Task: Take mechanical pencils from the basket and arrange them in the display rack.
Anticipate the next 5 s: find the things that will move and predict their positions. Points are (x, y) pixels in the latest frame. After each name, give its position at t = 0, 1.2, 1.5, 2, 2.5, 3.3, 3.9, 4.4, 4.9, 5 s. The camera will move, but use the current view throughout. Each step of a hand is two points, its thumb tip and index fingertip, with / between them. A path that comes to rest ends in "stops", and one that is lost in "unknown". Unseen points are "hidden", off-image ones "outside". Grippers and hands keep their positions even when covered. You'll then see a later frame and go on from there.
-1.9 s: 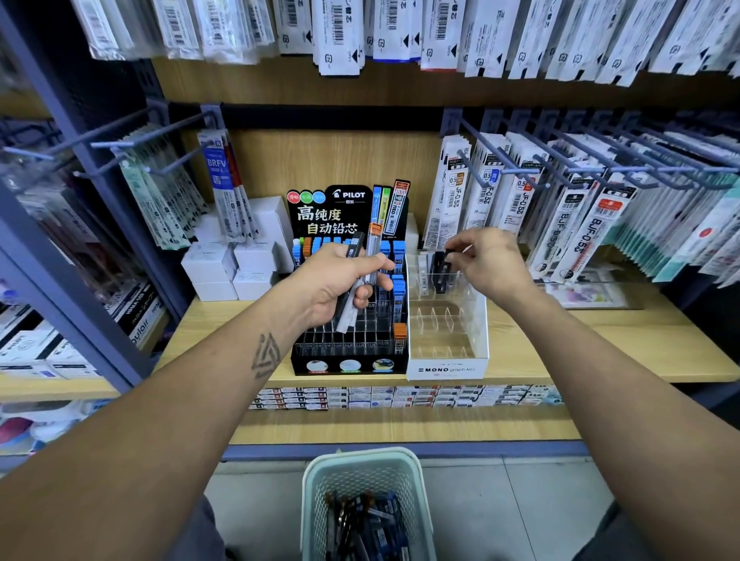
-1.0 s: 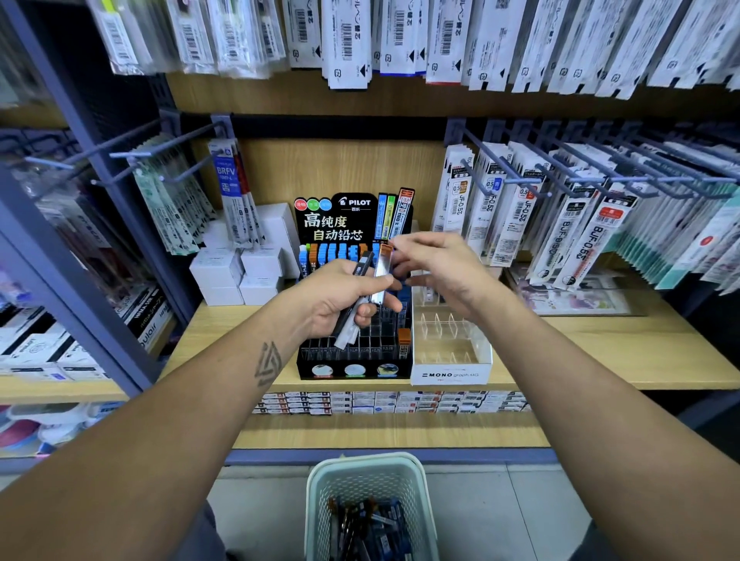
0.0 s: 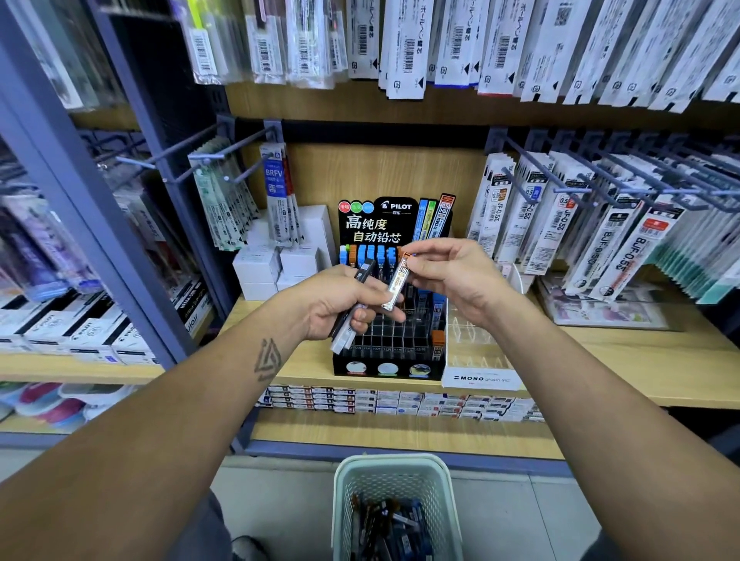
orange-capped lead case: (397, 282) (439, 326) (438, 337) stops
black lead case: (361, 278) (359, 278) (361, 277) (378, 287) (402, 298) (428, 290) (504, 271) (485, 304) (481, 312) (481, 313)
white lead case: (345, 334) (345, 330) (347, 331) (357, 339) (367, 346) (366, 339) (399, 322) stops
left hand: (388, 299)/(395, 305) (379, 299)/(393, 303) (381, 300)/(395, 303) (398, 308)/(409, 313) (427, 324)/(422, 318) (420, 295)/(425, 307) (436, 284)/(445, 287) (438, 288)/(446, 291) stops
right hand: (409, 268)/(404, 254) (439, 311)/(431, 303) (440, 321)/(435, 316) (436, 293)/(436, 294) (413, 286)/(408, 275) (442, 277)/(439, 267) (513, 256)/(510, 247) (488, 297)/(482, 289) (491, 298)/(477, 293) (495, 298)/(479, 296)

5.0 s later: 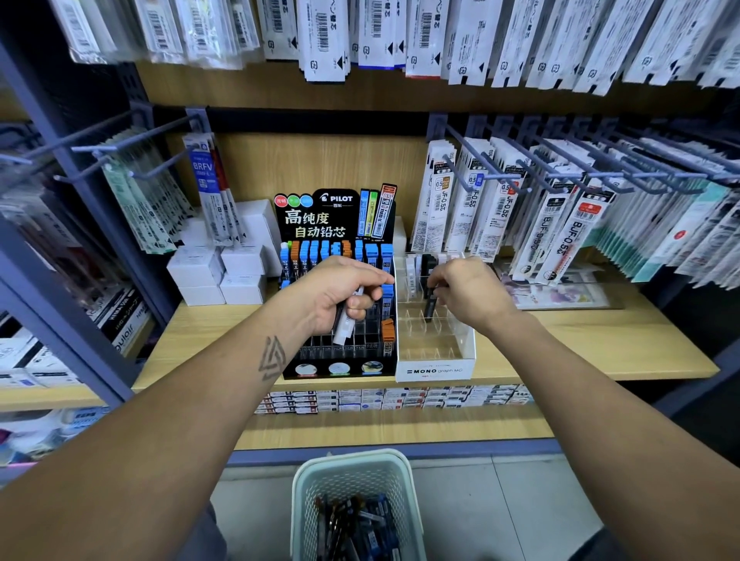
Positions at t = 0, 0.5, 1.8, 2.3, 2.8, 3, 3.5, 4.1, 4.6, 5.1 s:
white lead case: (346, 324) (348, 323) (335, 263) (330, 271) (335, 267) (336, 265) (339, 272) (376, 258) (417, 271) (411, 271)
pale pink-white lead case: hidden hidden (303, 277) (287, 303) (292, 257) (296, 260) (308, 273) (313, 296) (357, 286) (361, 286)
blue-capped lead case: hidden hidden hidden hidden hidden hidden hidden (305, 313) (349, 303) (352, 305)
black lead case: hidden hidden hidden hidden hidden hidden hidden (301, 300) (339, 300) (343, 301)
left hand: (383, 284)/(391, 287) (380, 276)/(391, 279) (295, 257)/(304, 245) (324, 255)/(321, 263) (319, 266)/(321, 262) (324, 276)/(322, 267) (334, 283)/(335, 282) (334, 284)/(337, 285) (365, 271)/(372, 281) (368, 273)/(372, 279)
right hand: (444, 288)/(429, 288) (408, 279)/(415, 283) (341, 282)/(334, 280) (342, 283)/(341, 279) (346, 285)/(344, 266) (356, 276)/(352, 262) (354, 262)/(361, 264) (395, 248)/(396, 236) (428, 254)/(426, 246) (420, 253)/(417, 248)

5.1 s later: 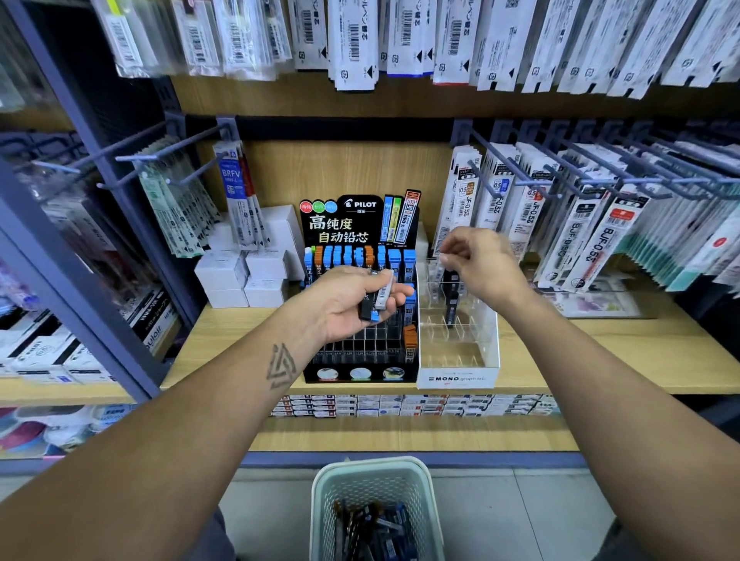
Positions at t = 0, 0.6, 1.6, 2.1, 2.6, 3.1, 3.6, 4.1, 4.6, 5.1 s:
pale pink-white lead case: (384, 291) (386, 293) (421, 282) (498, 250) (470, 274) (466, 276) hidden hidden hidden hidden
blue-capped lead case: (375, 310) (375, 311) (399, 303) (411, 299) (414, 295) (410, 296) (391, 301) (375, 293) (340, 288) (330, 291)
black lead case: (365, 307) (366, 309) hidden hidden (406, 301) (399, 303) (380, 312) (346, 317) (309, 270) (271, 292)
left hand: (392, 279)/(395, 285) (391, 282)/(396, 283) (419, 295)/(417, 299) (440, 282)/(440, 286) (434, 285)/(439, 289) (425, 287)/(430, 288) (403, 280)/(417, 284) (358, 291)/(376, 299) (335, 278)/(332, 284) (280, 284)/(287, 280)
right hand: (443, 259)/(440, 254) (416, 259)/(412, 257) (421, 282)/(418, 259) (504, 243)/(508, 231) (473, 261)/(471, 256) (470, 270)/(468, 260) (409, 270)/(407, 266) (384, 269)/(377, 267) (348, 283)/(350, 277) (333, 274)/(335, 265)

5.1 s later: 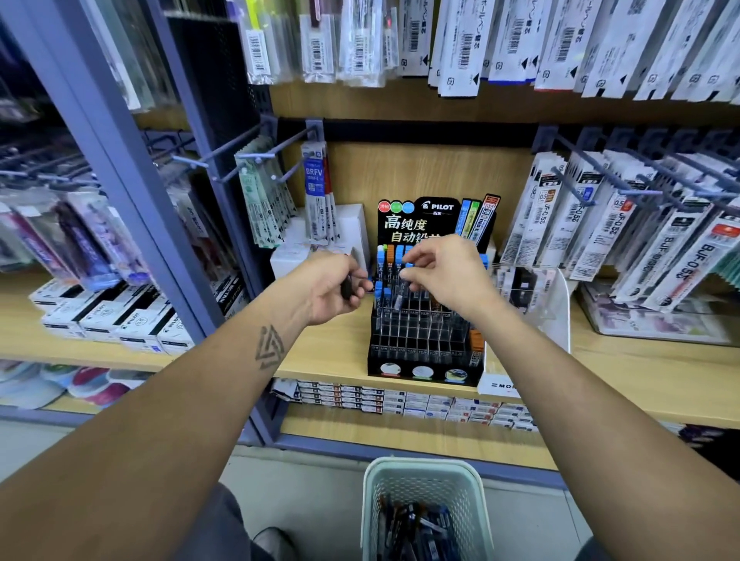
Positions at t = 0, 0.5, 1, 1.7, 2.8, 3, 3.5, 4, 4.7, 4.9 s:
blue-capped lead case: (402, 289) (388, 291) (386, 296) hidden hidden hidden hidden (383, 289) stops
black lead case: (347, 286) (351, 278) (368, 277) (417, 286) (514, 318) (513, 318) (515, 309) (518, 300) stops
left hand: (355, 279)/(362, 275) (355, 278)/(362, 274) (377, 284)/(381, 276) (422, 293)/(412, 282) (465, 295)/(469, 289) (464, 299)/(469, 292) (460, 334)/(468, 333) (406, 516)/(408, 512) outside outside
right hand: (406, 273)/(408, 265) (395, 274)/(390, 264) (393, 287)/(387, 288) (428, 305)/(431, 292) (526, 316)/(519, 306) (530, 312)/(523, 297) (498, 324)/(495, 326) (434, 504)/(429, 500) outside outside

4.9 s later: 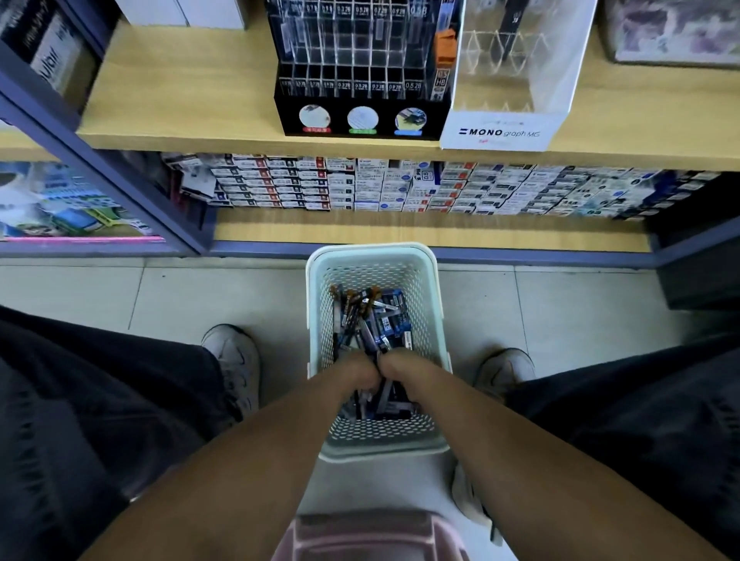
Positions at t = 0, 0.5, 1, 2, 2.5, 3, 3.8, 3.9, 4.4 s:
pale pink lead case: hidden hidden hidden hidden hidden hidden hidden (369, 302) (387, 280)
bunch of dark lead cases: hidden hidden hidden hidden (359, 334) (362, 327) (359, 309) (358, 305) (364, 273)
left hand: (370, 378)/(363, 370) (373, 396)/(369, 389) (390, 409)/(381, 390) (371, 370)/(383, 367) (362, 348)/(358, 339) (363, 347)/(369, 341) (376, 305)/(379, 314) (374, 304)/(378, 315) (383, 274)/(377, 293)
right hand: (380, 362)/(385, 368) (387, 355)/(381, 360) (389, 351)/(384, 356) (381, 347)/(374, 357) (383, 344)/(375, 314) (381, 351)/(377, 346) (376, 340)/(368, 334) (376, 333)/(367, 332) (395, 294)/(390, 302)

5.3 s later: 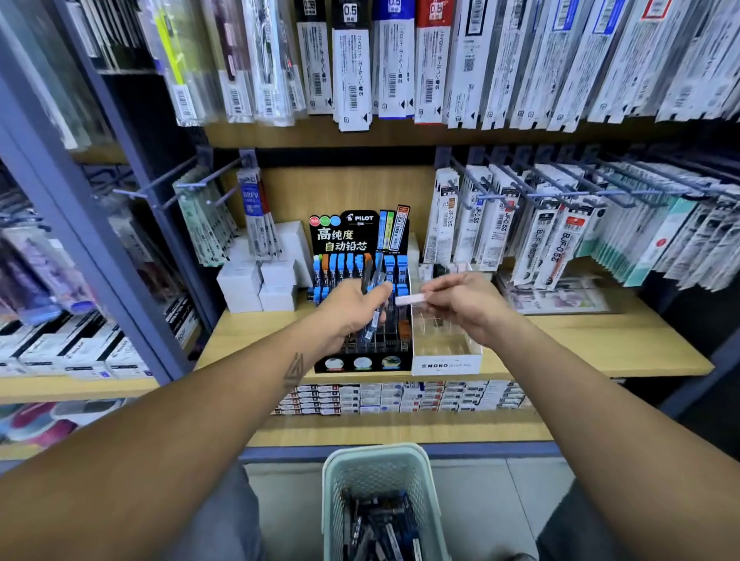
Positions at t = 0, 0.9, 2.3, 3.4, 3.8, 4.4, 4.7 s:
pale pink lead case: (410, 298) (460, 272) hidden hidden hidden hidden hidden
bunch of dark lead cases: (371, 295) (414, 270) (377, 287) (326, 294) (334, 294) (326, 292) (324, 293)
blue-capped lead case: hidden hidden (388, 259) (361, 280) (370, 279) (380, 269) (381, 283)
left hand: (388, 281)/(384, 305) (432, 253)/(427, 278) (396, 272)/(394, 292) (346, 266)/(348, 284) (352, 277)/(352, 292) (343, 268)/(344, 284) (341, 268)/(342, 283)
right hand: (428, 303)/(425, 295) (464, 259)/(472, 266) (393, 246)/(385, 255) (378, 290)/(375, 281) (389, 280)/(383, 267) (393, 255)/(390, 249) (385, 268)/(381, 263)

